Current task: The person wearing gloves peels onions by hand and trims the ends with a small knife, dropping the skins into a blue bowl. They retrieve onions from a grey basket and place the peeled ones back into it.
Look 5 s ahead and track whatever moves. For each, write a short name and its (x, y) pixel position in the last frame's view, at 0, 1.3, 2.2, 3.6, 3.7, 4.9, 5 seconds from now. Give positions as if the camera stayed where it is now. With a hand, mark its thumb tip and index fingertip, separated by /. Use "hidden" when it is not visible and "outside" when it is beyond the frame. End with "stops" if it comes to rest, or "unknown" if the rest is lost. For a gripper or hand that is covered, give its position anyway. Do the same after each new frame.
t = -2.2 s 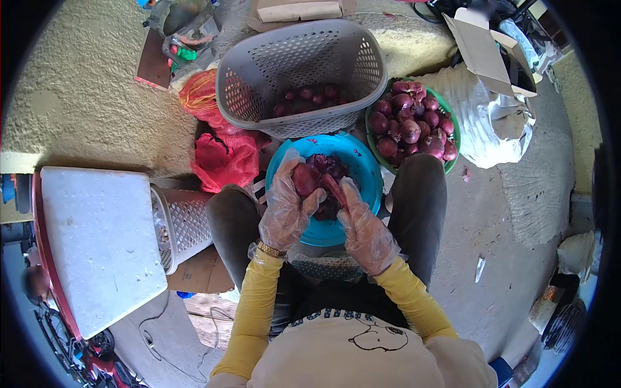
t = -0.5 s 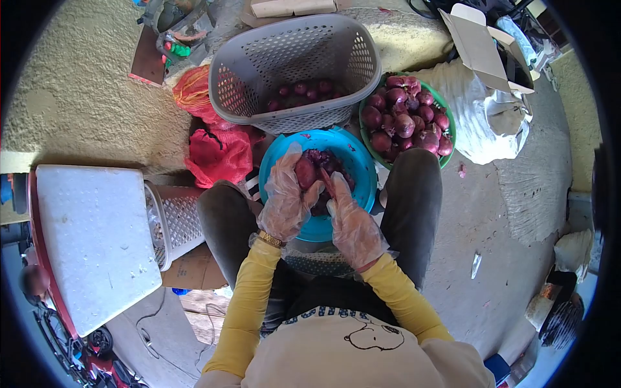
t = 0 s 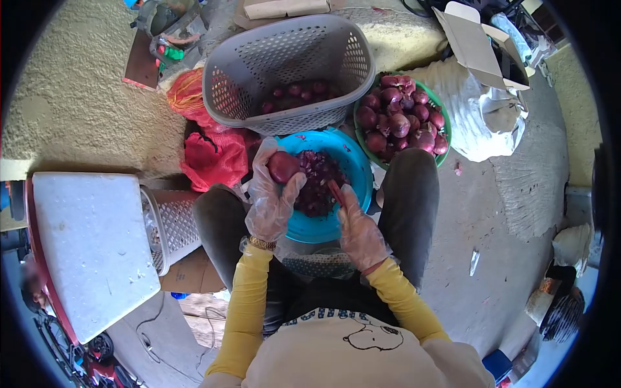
red onion: (283, 167) (285, 181) (285, 157) (295, 163) stops
small red utility knife: (337, 193) (338, 197) (320, 152) (320, 160) (321, 160) (319, 153) (319, 155)
left hand: (306, 175)/(277, 147) (282, 172)/(285, 160) (282, 159)/(275, 128) (274, 140)/(306, 151) (277, 140)/(308, 151) (281, 145)/(296, 144) (290, 152)/(297, 139)
right hand: (340, 215)/(345, 190) (339, 194)/(333, 183) (301, 179)/(321, 151) (296, 182)/(326, 160) (298, 182)/(325, 158) (294, 174)/(317, 160) (295, 178)/(317, 159)

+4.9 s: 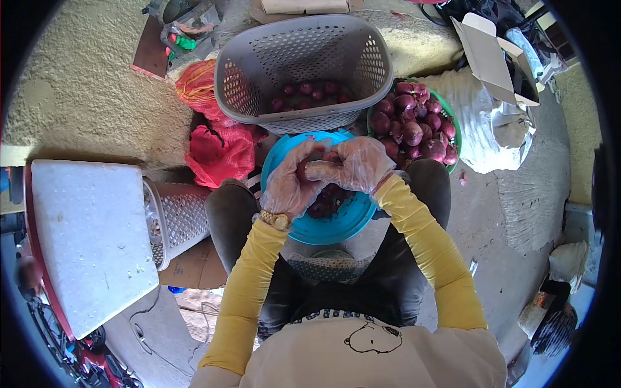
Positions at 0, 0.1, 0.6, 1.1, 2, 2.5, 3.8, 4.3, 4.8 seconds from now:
left hand: (297, 146)/(311, 146) (306, 155)/(312, 141) (284, 148)/(297, 143) (320, 163)/(311, 145) (313, 164)/(308, 145) (294, 155)/(296, 146) (295, 151)/(306, 154) (314, 163)/(299, 141) (308, 161)/(304, 148)
right hand: (310, 178)/(332, 164) (311, 183)/(332, 164) (299, 184)/(325, 170) (307, 186)/(326, 162) (310, 190)/(329, 163) (304, 177)/(323, 169) (307, 189)/(330, 168) (309, 177)/(325, 164) (309, 194)/(332, 168)

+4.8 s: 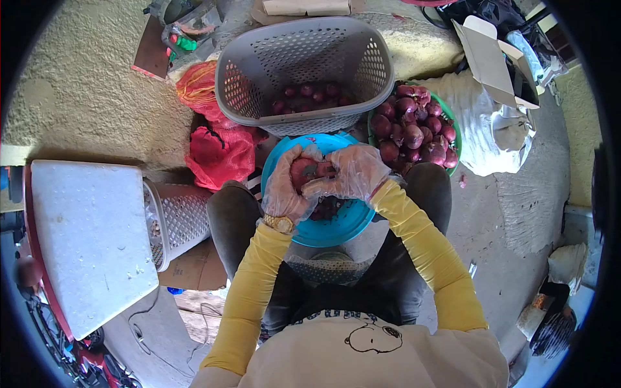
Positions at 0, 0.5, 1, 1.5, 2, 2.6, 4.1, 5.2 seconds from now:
left hand: (309, 164)/(305, 151) (297, 158)/(299, 148) (296, 157)/(299, 146) (316, 169)/(298, 146) (307, 157)/(302, 147) (312, 164)/(301, 146) (321, 172)/(298, 145) (321, 173)/(298, 147)

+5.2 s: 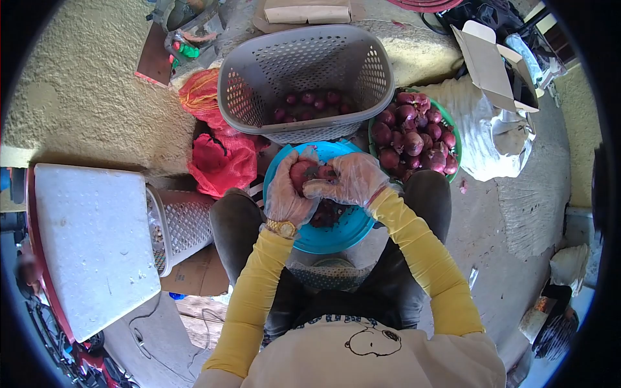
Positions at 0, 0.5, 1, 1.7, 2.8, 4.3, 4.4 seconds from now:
left hand: (322, 182)/(299, 155) (323, 182)/(300, 152) (292, 160)/(299, 153) (289, 152)/(303, 150) stops
right hand: (308, 196)/(334, 179) (311, 202)/(335, 179) (306, 198)/(331, 179) (306, 195)/(331, 182) (302, 183)/(318, 179) stops

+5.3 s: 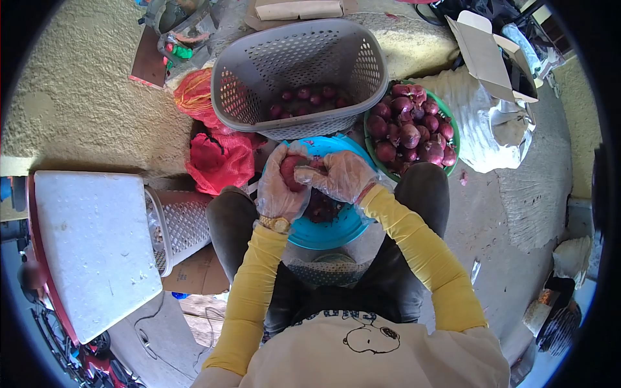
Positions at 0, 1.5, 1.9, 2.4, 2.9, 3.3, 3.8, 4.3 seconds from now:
red onion: (295, 172) (296, 171) (293, 170) (297, 171) (297, 167) (293, 168) (294, 166) (275, 164)
left hand: (305, 169)/(289, 147) (287, 149)/(293, 144) (273, 153)/(281, 147) (281, 152)/(294, 148) (286, 148)/(298, 146) (271, 152)/(287, 150) (274, 146)/(289, 145) (247, 148)/(264, 144)
right hand: (297, 178)/(316, 175) (301, 185)/(324, 173) (294, 180)/(312, 175) (295, 182)/(321, 173) (299, 180)/(318, 168) (292, 178)/(311, 177) (292, 181)/(308, 174) (320, 148)/(333, 160)

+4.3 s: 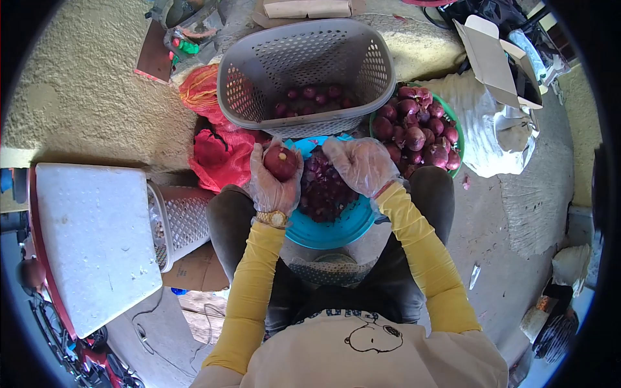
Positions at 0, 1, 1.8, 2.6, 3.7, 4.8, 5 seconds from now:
red onion: (280, 162) (266, 150) (292, 122) (291, 138) (284, 130) (279, 124) (279, 123)
small red utility knife: (328, 161) (341, 137) (336, 106) (330, 126) (325, 110) (330, 88) (327, 90)
left hand: (252, 145)/(270, 142) (242, 129)/(275, 128) (267, 97)/(298, 103) (270, 102)/(306, 124) (258, 99)/(291, 112) (248, 97)/(285, 105) (249, 98)/(286, 105)
right hand: (327, 148)/(340, 160) (342, 133)/(325, 124) (309, 128)/(330, 111) (310, 151)/(332, 124) (309, 132)/(321, 113) (335, 85)/(320, 96) (333, 87)/(320, 95)

